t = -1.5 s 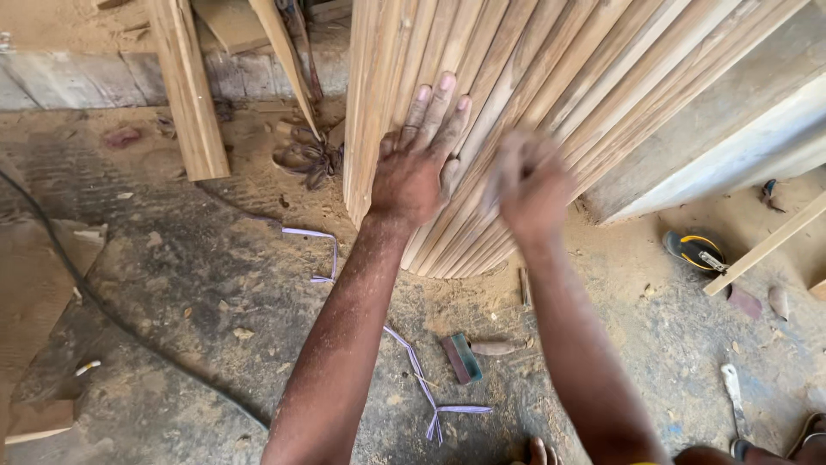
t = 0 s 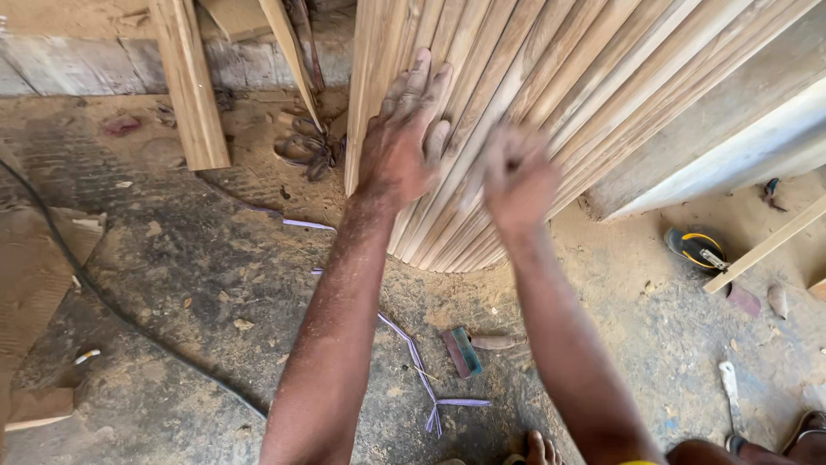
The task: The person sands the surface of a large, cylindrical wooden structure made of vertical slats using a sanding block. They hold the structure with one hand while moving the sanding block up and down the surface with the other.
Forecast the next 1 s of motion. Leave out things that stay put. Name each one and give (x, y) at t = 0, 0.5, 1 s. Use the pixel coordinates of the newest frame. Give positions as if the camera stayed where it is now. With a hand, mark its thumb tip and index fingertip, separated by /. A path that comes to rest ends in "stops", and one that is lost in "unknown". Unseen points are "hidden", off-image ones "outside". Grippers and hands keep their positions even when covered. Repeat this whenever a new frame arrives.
folded gray sandpaper pad: (478, 181) (434, 249) (492, 115)
left hand: (440, 123)/(438, 63) (440, 136)/(436, 69) (438, 145)/(438, 82)
right hand: (500, 138)/(494, 179) (450, 224)/(443, 238) (546, 69)/(530, 80)

